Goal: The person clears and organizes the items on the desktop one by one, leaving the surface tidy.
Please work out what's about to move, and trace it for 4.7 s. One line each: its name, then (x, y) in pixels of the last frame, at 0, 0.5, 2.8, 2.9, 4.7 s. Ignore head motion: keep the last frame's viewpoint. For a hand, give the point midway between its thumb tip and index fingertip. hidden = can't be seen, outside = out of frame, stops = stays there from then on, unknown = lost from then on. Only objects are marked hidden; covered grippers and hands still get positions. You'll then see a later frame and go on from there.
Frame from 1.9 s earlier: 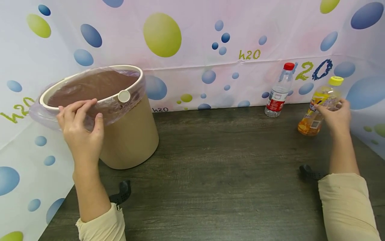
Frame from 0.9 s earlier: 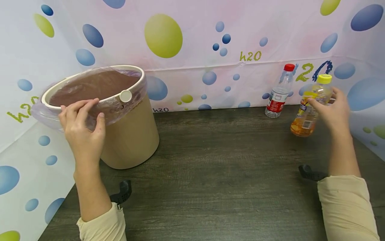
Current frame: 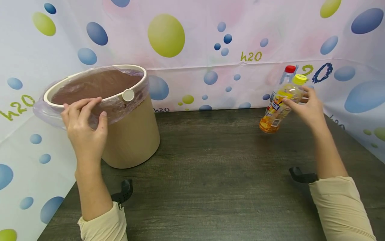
iced tea bottle with yellow cap: (282, 105) (270, 107) (217, 95) (214, 93) (173, 56)
right hand: (295, 91) (283, 93) (234, 81) (231, 80) (199, 48)

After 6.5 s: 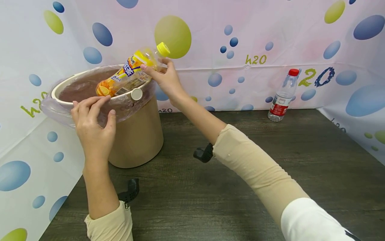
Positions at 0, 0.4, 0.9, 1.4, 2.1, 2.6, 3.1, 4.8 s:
iced tea bottle with yellow cap: (131, 72) (130, 73) (129, 73) (127, 91) stops
right hand: (151, 62) (149, 63) (148, 64) (147, 66) (187, 72) (233, 74) (276, 76) (290, 82)

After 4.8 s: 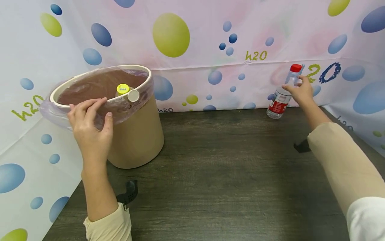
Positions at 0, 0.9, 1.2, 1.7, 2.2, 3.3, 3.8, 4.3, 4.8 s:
clear water bottle with red cap: (284, 92) (263, 98) (256, 101) (246, 102) (238, 102) (219, 98) (213, 94) (206, 86) (199, 73)
right hand: (293, 79) (270, 85) (263, 87) (253, 89) (245, 89) (228, 85) (224, 80) (218, 72) (217, 61)

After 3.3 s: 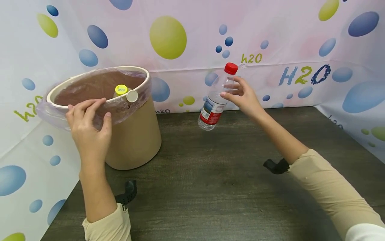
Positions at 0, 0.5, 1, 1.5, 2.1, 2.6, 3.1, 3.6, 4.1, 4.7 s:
clear water bottle with red cap: (217, 98) (212, 94) (204, 86) (198, 74) (192, 58) (174, 53) (155, 60) (141, 65) (133, 71) (132, 80)
right hand: (225, 85) (221, 80) (216, 73) (215, 62) (214, 49) (196, 45) (174, 51) (154, 56) (145, 61) (143, 65)

